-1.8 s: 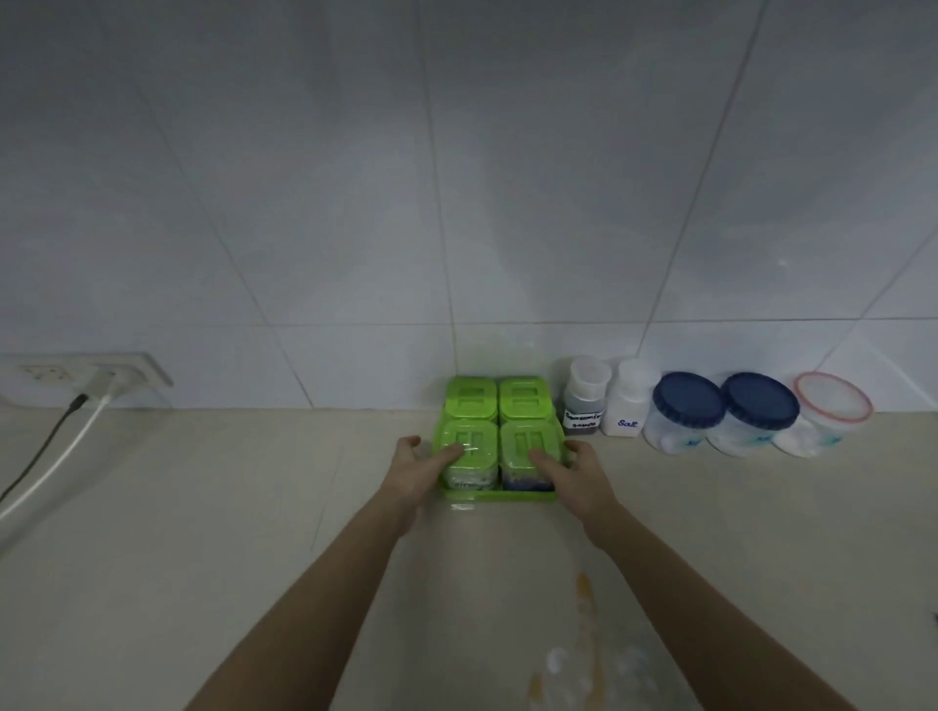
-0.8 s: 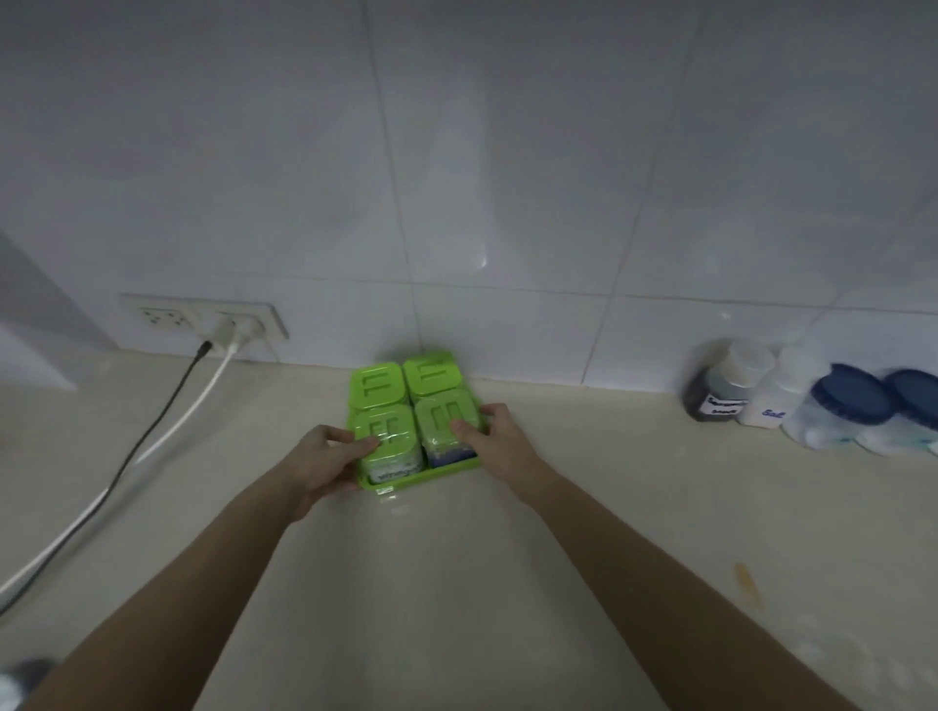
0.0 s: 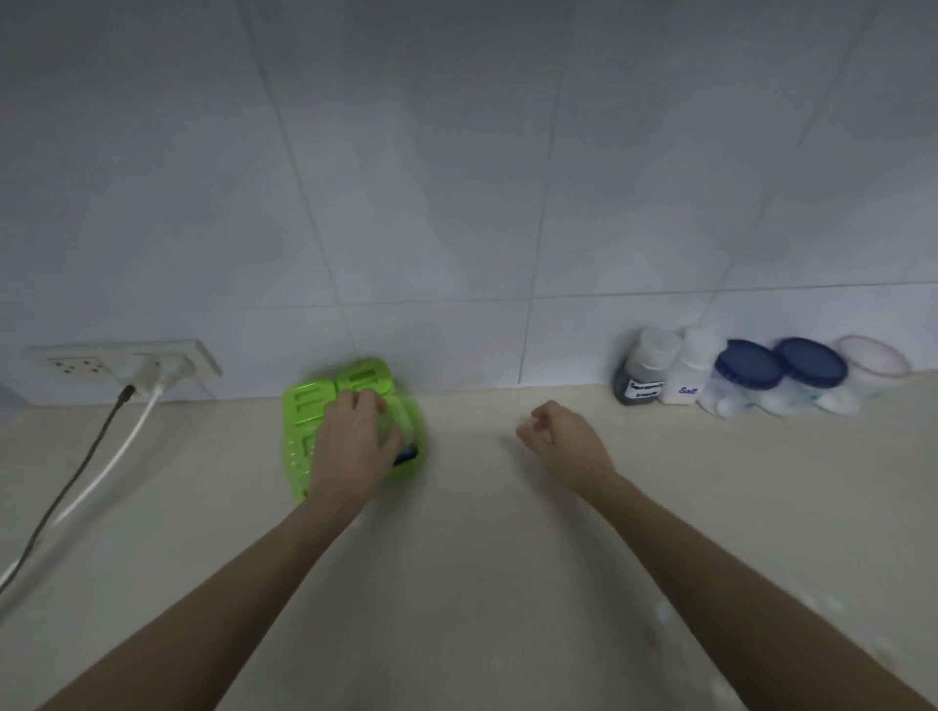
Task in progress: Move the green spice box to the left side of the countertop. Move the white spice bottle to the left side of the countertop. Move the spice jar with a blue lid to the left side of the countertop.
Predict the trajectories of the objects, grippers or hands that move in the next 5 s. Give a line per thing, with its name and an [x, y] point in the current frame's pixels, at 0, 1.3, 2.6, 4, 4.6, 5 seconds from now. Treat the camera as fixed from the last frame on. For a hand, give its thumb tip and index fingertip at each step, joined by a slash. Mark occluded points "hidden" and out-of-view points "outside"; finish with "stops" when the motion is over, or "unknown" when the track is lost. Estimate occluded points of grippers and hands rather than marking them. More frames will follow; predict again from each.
white-capped bottle of dark spice: [645, 368] [572, 394] [436, 375] stops
white salt bottle: [690, 368] [631, 383] hidden [479, 363] stops
spice jar with blue lid: [740, 377] [740, 377] [740, 377] [577, 415] [467, 437] [470, 430]
spice jar with blue lid: [800, 375] [800, 375] [800, 375] [635, 403] [517, 420] [514, 411]
left hand: [389, 432]/[378, 413] [587, 385]/[572, 352] [543, 371]/[545, 348] [606, 434]/[576, 388] [477, 458]/[456, 423] [476, 453]/[460, 436]
right hand: [520, 428]/[533, 418] [636, 373]/[643, 345] [652, 354]/[644, 330] [659, 431]/[652, 376] [520, 445]/[525, 385] [526, 440]/[534, 374]

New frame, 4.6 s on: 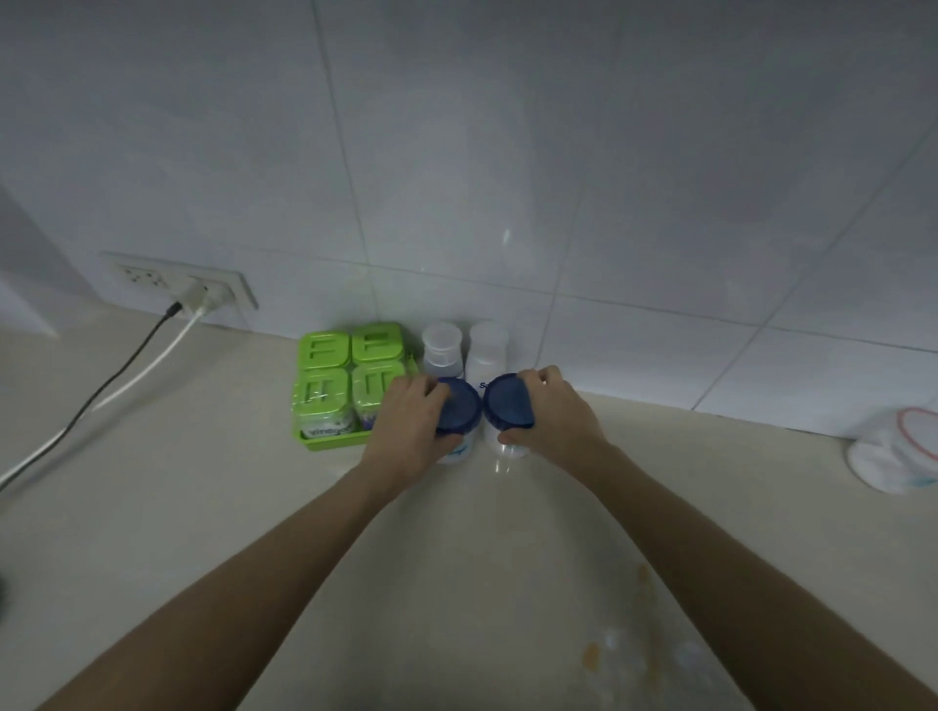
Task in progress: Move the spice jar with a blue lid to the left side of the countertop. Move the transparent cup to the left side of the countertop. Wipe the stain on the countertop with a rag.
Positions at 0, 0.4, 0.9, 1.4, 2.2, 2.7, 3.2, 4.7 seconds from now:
transparent cup with red rim: [898, 450] [898, 450] [898, 450] [906, 456] [718, 449] [509, 459] [493, 463] [493, 463]
left hand: [454, 440]/[443, 402] [454, 435]/[442, 415] [634, 545]/[626, 536] [794, 547]/[795, 493] [681, 540]/[636, 491] [464, 565]/[447, 523] [545, 609]/[543, 571] outside
right hand: [500, 438]/[522, 380] [505, 434]/[531, 371] [716, 531]/[730, 488] [909, 496]/outside [720, 478]/[738, 429] [493, 502]/[510, 444] [586, 650]/[604, 593] outside

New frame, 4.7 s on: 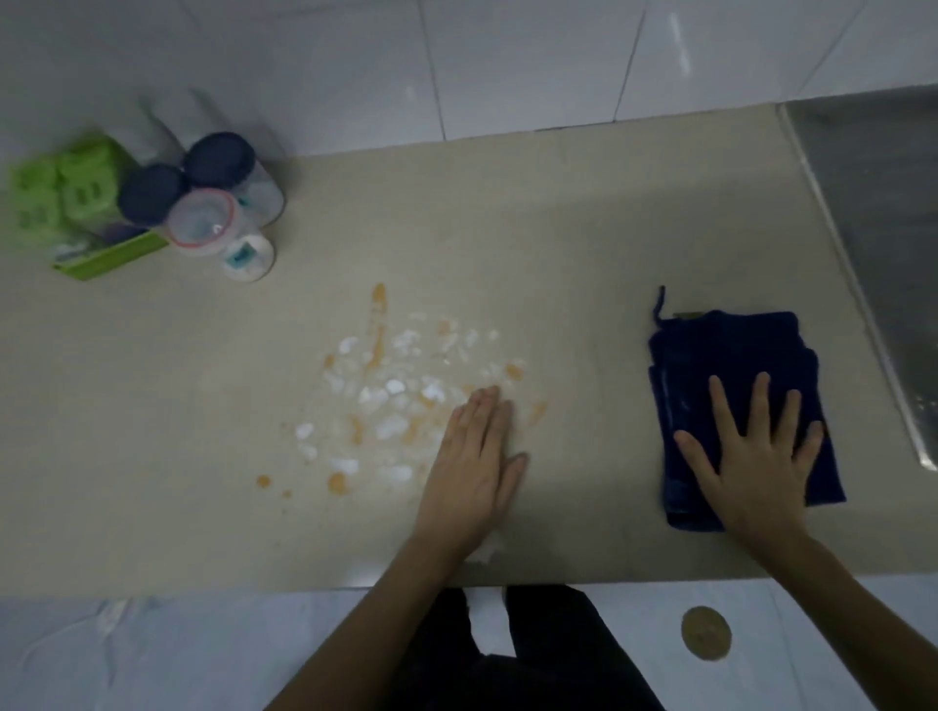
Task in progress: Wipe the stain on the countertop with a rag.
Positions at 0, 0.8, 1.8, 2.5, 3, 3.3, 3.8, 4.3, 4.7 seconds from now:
dark blue rag: [742, 418] [536, 448] [240, 453] [244, 427] [405, 359] [245, 412] [497, 368] [461, 303] [316, 353]
left hand: [524, 450]/[505, 399] [311, 466]/[309, 415] [189, 466]/[192, 428] [188, 466]/[188, 426] [190, 460]/[192, 421] [190, 469]/[191, 426] [262, 430]/[259, 393] [268, 429]/[259, 392] [255, 423]/[250, 383]
right hand: [682, 435]/[719, 384] [513, 453]/[551, 407] [238, 481]/[246, 424] [241, 463]/[247, 408] [385, 376]/[404, 336] [241, 445]/[240, 402] [462, 377]/[496, 343] [428, 314]/[451, 280] [300, 381]/[309, 340]

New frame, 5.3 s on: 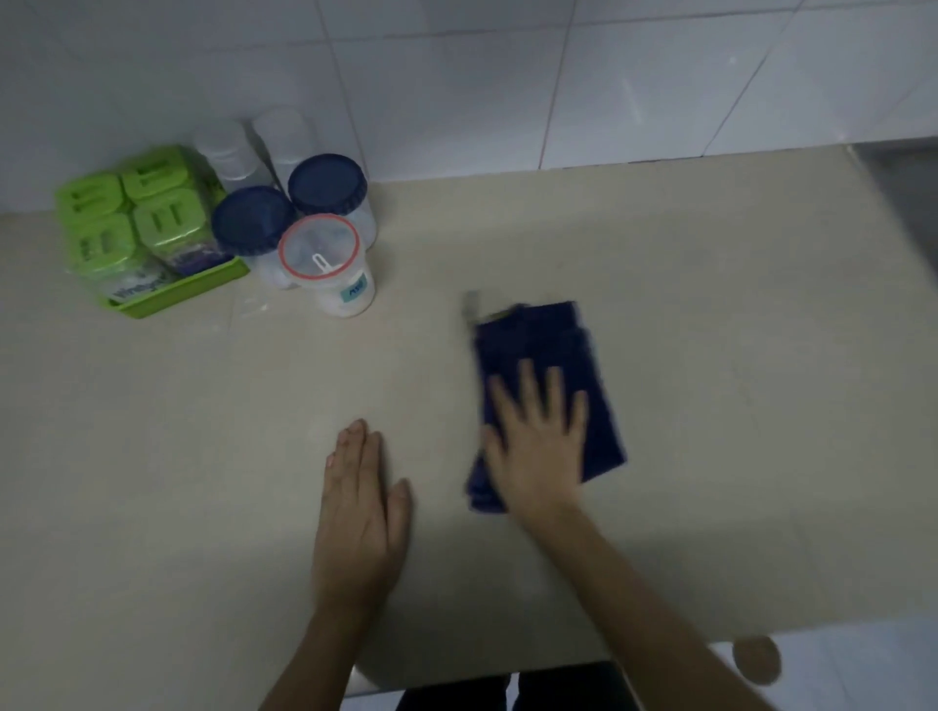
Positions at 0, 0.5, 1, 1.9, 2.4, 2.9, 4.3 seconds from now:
dark blue rag: [542, 405] [683, 444] [654, 464] [598, 443] [568, 386] [439, 466] [793, 446]
left hand: [401, 484]/[373, 437] [406, 483]/[373, 435] [404, 483]/[371, 433] [325, 543]/[288, 495] [310, 538]/[259, 497] [373, 558]/[339, 494] [694, 473]/[635, 426]
right hand: [492, 428]/[505, 384] [632, 471]/[652, 431] [620, 514]/[618, 466] [504, 519]/[515, 462] [514, 459]/[508, 417] [448, 544]/[424, 502] [825, 477]/[803, 437]

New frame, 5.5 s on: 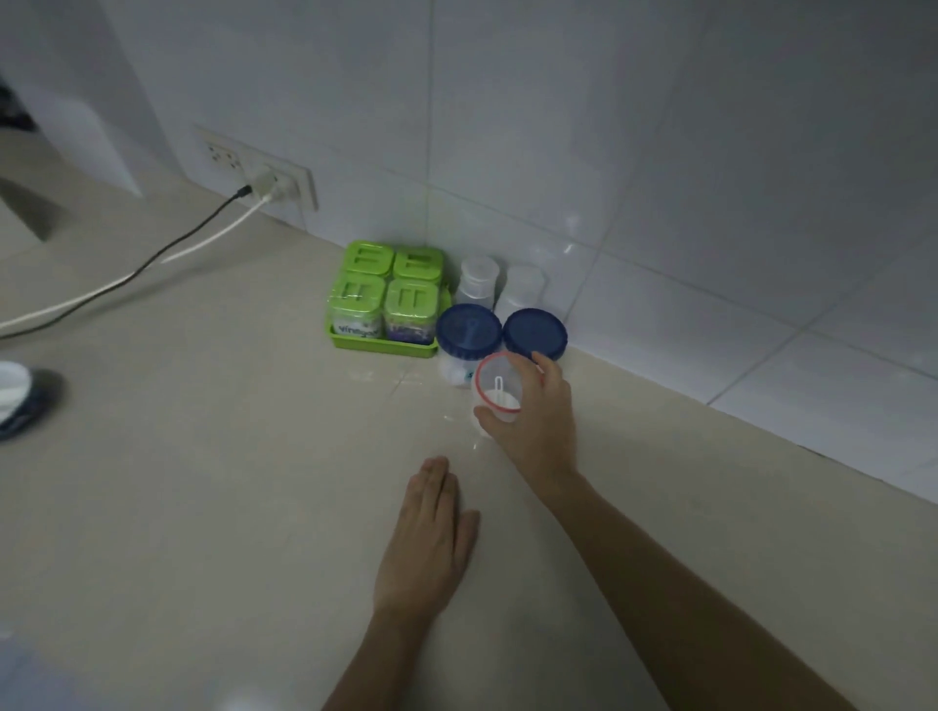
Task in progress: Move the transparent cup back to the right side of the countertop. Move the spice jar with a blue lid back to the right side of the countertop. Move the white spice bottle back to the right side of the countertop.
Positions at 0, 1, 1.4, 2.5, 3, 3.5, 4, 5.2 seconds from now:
white-capped bottle of dark spice: [476, 281] [476, 281] [476, 281] [476, 281] [476, 281] [476, 281] [476, 281] [490, 296]
spice jar with blue lid: [467, 343] [467, 343] [467, 343] [472, 342] [471, 345] [696, 446] [760, 431] [791, 444]
spice jar with blue lid: [535, 340] [535, 340] [535, 340] [535, 340] [537, 346] [788, 458] [865, 463] [883, 477]
transparent cup with red rim: [503, 390] [918, 529] [928, 499] [932, 508] stops
left hand: [471, 514]/[452, 479] [789, 577]/[748, 527] [790, 572]/[747, 518] [491, 371]/[473, 318] [501, 364]/[484, 320] [739, 476]/[736, 425] [832, 468]/[818, 418] [503, 310]/[503, 268]
right hand: [480, 413]/[510, 359] [935, 529]/outside outside [566, 415]/[585, 350] [523, 363]/[555, 320] [784, 476]/[820, 440] [884, 480]/[906, 459] [624, 419]/[632, 360]

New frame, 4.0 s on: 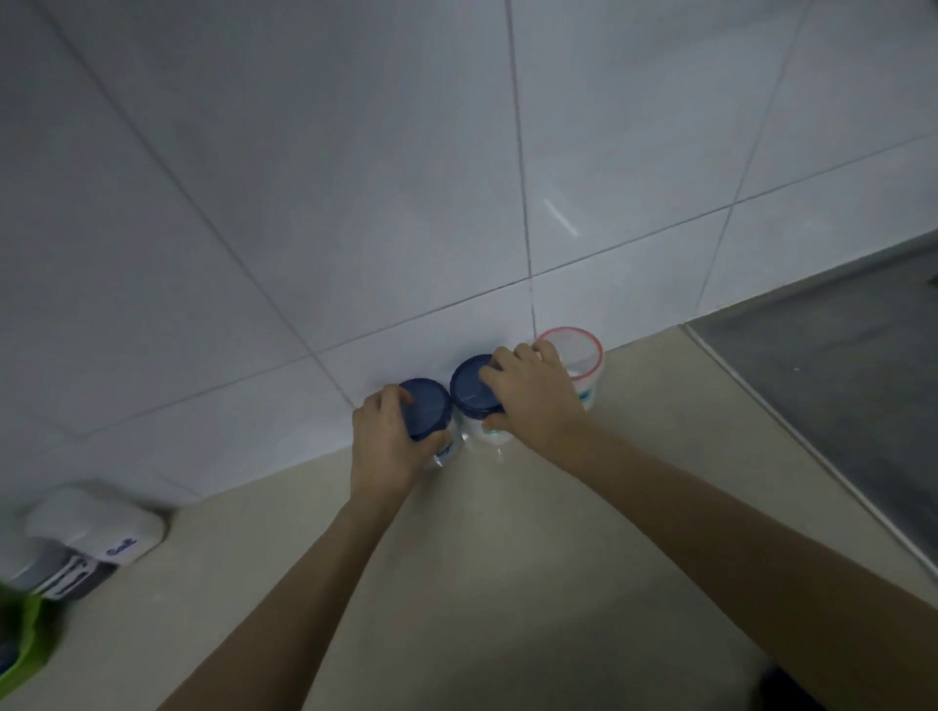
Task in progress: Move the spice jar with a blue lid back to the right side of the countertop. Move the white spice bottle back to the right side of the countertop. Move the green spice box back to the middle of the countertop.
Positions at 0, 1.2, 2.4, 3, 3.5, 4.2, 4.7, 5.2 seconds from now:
green spice box tray with four containers: [18, 638] [18, 638] [18, 638] [18, 638] [18, 638] outside [189, 577] [280, 513]
white-capped bottle of dark spice: [44, 564] [48, 551] [248, 519] [343, 435] [348, 429] stops
white salt bottle: [100, 526] [100, 526] [317, 478] [388, 423] [406, 416] stops
spice jar with blue lid: [429, 419] [466, 403] stops
spice jar with blue lid: [482, 397] [504, 395] stops
left hand: [447, 436]/[409, 402] outside [209, 532]/[198, 487] [322, 438]/[314, 402] [170, 597]/[174, 572] outside [45, 685]/[60, 655] [169, 588]/[186, 580]
right hand: [485, 411]/[492, 376] [216, 586]/[182, 520] [279, 496]/[266, 452] [367, 423]/[352, 385] [284, 524]/[277, 511] outside [162, 629]/[170, 616] [281, 532]/[302, 515]

